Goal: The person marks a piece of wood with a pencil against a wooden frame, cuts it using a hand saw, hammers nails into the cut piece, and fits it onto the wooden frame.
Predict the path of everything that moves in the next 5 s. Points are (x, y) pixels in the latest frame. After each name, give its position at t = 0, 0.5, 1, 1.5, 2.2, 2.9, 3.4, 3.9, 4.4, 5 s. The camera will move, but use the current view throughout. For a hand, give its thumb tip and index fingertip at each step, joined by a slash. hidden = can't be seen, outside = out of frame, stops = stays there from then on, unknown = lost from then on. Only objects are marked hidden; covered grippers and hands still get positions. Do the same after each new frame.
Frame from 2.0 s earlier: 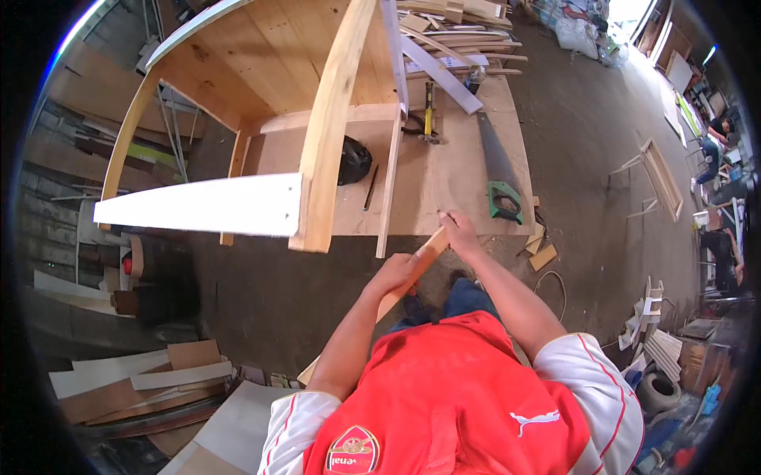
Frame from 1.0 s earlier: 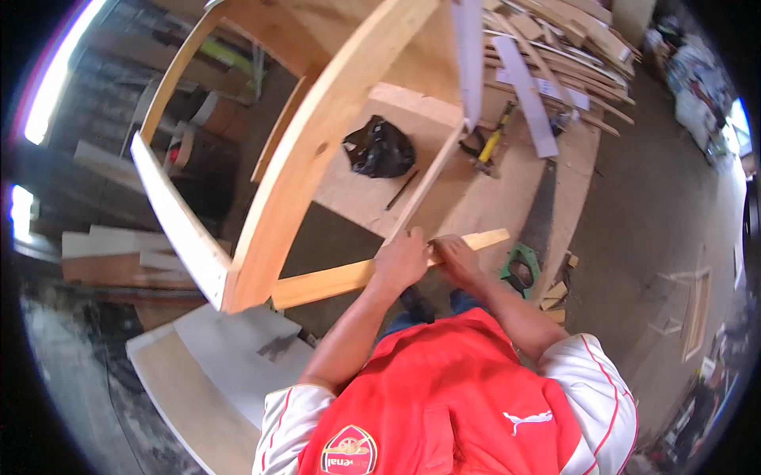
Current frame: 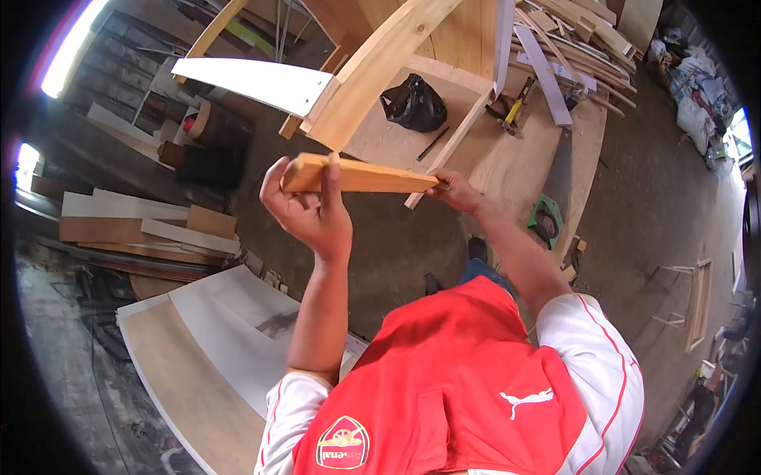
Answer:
light wooden slat: (363, 178) (369, 158) (375, 144) (362, 134) (376, 135) (371, 139) (373, 139) (372, 143) stops
left hand: (333, 166)/(287, 160) (338, 143)/(298, 130) (346, 111)/(318, 100) (344, 129)/(280, 112) (368, 90)/(255, 75) (364, 100)/(293, 87) (364, 101)/(294, 89) (359, 105)/(297, 93) stops
right hand: (425, 191)/(423, 185) (414, 182)/(413, 177) (409, 182)/(405, 173) (366, 156)/(366, 109) (375, 149)/(374, 103) (366, 159)/(365, 114) (372, 157)/(370, 112) (368, 160)/(361, 114) stops

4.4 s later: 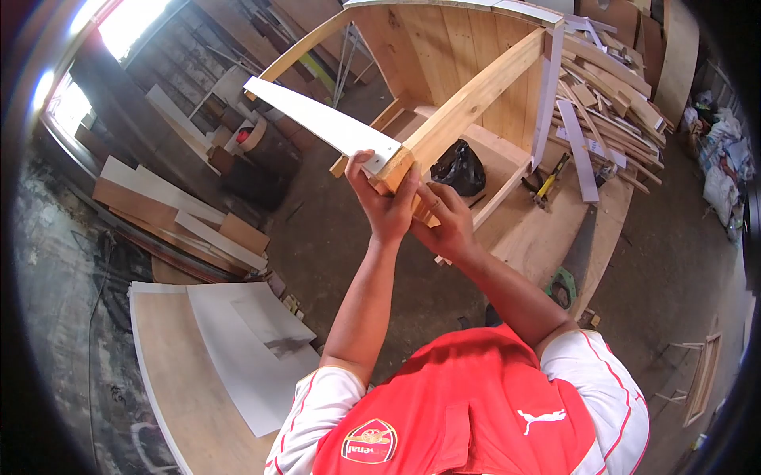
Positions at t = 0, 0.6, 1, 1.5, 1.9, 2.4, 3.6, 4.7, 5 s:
light wooden slat: (421, 208) (421, 209) (421, 211) (421, 209) (418, 202) (470, 220) (448, 242) (470, 241) (477, 238)
black plastic bag: (459, 169) (459, 169) (459, 169) (459, 169) (459, 169) (459, 169) (477, 184) (472, 168) (472, 168)
left hand: (415, 172)/(367, 153) (413, 172)/(368, 154) (417, 175)/(369, 155) (416, 173)/(368, 155) (412, 172)/(360, 154) (461, 244)/(464, 232) (448, 222)/(453, 238) (476, 225)/(473, 239) (481, 225)/(477, 243)
right hand: (412, 219)/(416, 181) (414, 220)/(417, 182) (411, 220)/(415, 185) (411, 220)/(414, 186) (411, 221)/(415, 183) (456, 215)/(487, 184) (473, 175)/(472, 181) (507, 169)/(504, 171) (510, 173)/(509, 175)

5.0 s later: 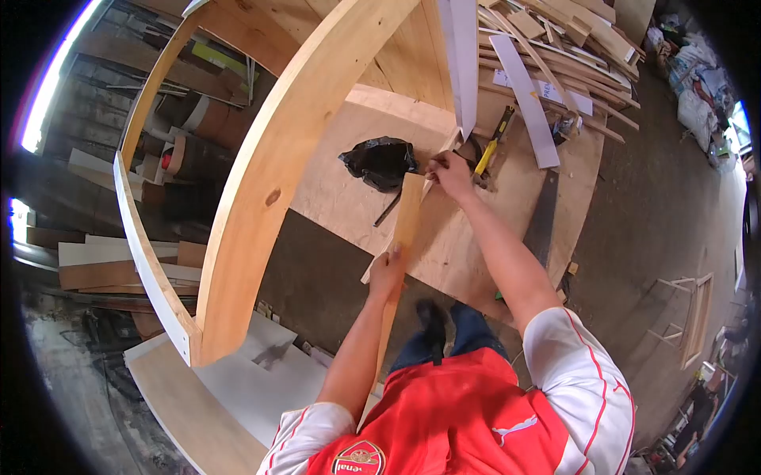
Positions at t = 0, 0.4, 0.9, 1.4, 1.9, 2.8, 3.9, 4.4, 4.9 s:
light wooden slat: (396, 264) (379, 269) (396, 275) (418, 282) (428, 277) (460, 250) (483, 231) stops
black plastic bag: (380, 162) (374, 159) (388, 164) (385, 164) (377, 165) (520, 149) (516, 164) stops
left hand: (399, 244)/(401, 262) (379, 249)/(385, 267) (395, 259)/(397, 279) (424, 265)/(417, 281) (438, 262)/(427, 277) (482, 236)/(478, 227) (501, 172)/(502, 158) (502, 175)/(506, 167) (504, 175)/(506, 168)
right hand: (430, 160)/(429, 162) (385, 156)/(383, 158) (396, 163)/(397, 160) (412, 159)/(410, 163) (394, 176)/(395, 172) (522, 176)/(526, 168) (534, 173)/(532, 155) (535, 160)/(532, 148) (529, 166)/(527, 162)

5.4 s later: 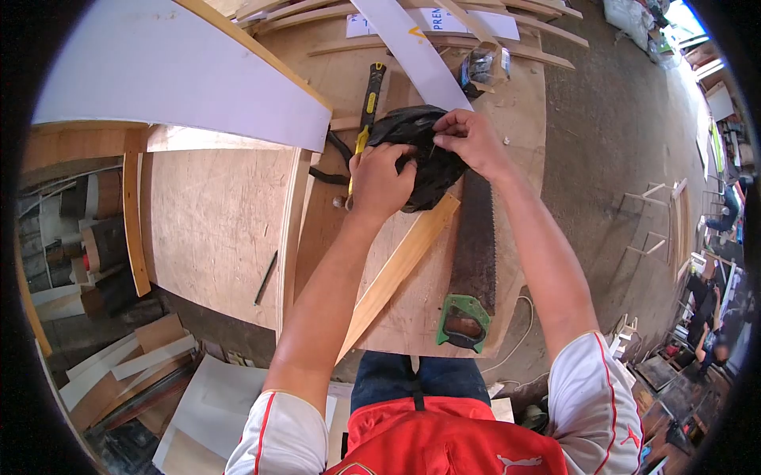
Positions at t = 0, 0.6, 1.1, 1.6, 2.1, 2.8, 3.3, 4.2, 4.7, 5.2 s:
small metal nails: (433, 150) (428, 150) (423, 151) (415, 149) hidden hidden (424, 145) hidden hidden hidden
left hand: (412, 164)/(411, 151) (410, 167)/(398, 156) (403, 150)/(391, 146) (406, 141)/(401, 141) (396, 171)/(405, 151) (395, 174)/(401, 155) (393, 171)/(397, 154) (403, 181)/(416, 165) (402, 183)/(411, 162) (403, 186)/(410, 166)
right hand: (436, 140)/(436, 131) (440, 159)/(445, 157) (431, 158)/(432, 154) (427, 152)/(430, 152) (443, 156)/(437, 150) (444, 155)/(442, 152) (436, 154)/(429, 146) (454, 155)/(445, 138) (458, 150)/(446, 135) (449, 151)/(446, 147)

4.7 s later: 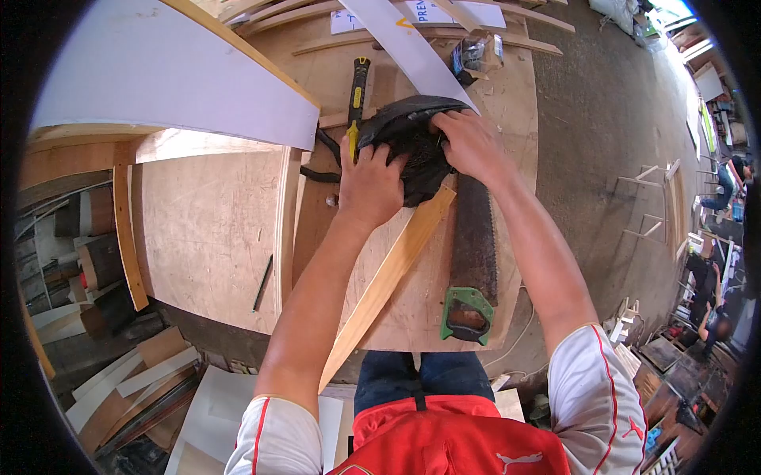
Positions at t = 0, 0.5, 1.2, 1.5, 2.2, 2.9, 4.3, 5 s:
left hand: (396, 177)/(403, 155) (397, 179)/(402, 159) (394, 171)/(399, 143) (396, 179)/(405, 159) (396, 180)/(404, 168) (416, 174)/(411, 156) (407, 189)/(409, 176) (407, 187)/(411, 174)
right hand: (451, 140)/(438, 125) (441, 141)/(438, 137) (438, 133)/(432, 130) (440, 151)/(438, 150) (433, 149)/(429, 145) (431, 147)/(425, 150) (441, 167)/(437, 159) (443, 156)/(443, 151)

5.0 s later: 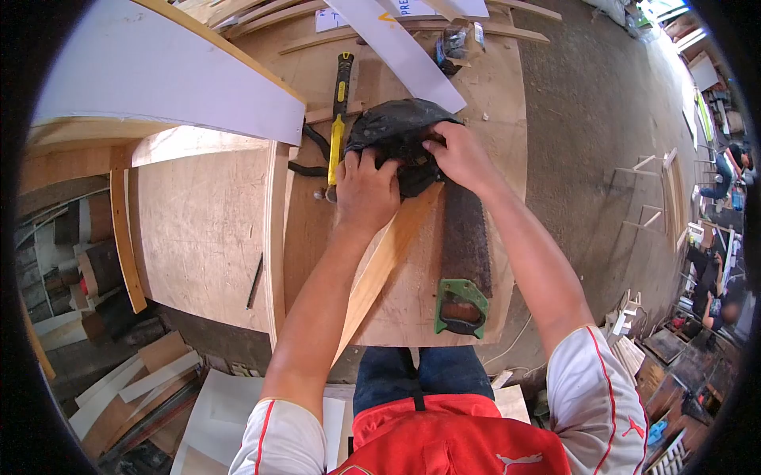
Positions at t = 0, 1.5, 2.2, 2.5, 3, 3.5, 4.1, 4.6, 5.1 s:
black plastic bag: (402, 145) (404, 145) (403, 146) (402, 145) (403, 145) (403, 145) (403, 140) (423, 141) (423, 141)
small metal nails: hidden hidden (420, 143) hidden hidden hidden (412, 151) (384, 219) (382, 217)
left hand: (392, 177)/(397, 164) (393, 187)/(405, 167) (391, 161)/(391, 153) (389, 159)/(386, 144) (394, 173)/(406, 154) (393, 171)/(396, 155) (404, 163)/(401, 147) (388, 217)/(383, 215) (379, 215)/(380, 212)
right hand: (428, 145)/(429, 140) (439, 153)/(428, 147) (425, 142)/(422, 145) (422, 145)/(416, 146) (440, 152)/(434, 148) (434, 146)/(432, 142) (423, 150)/(424, 145) (341, 171)/(335, 169) (334, 167)/(321, 169)

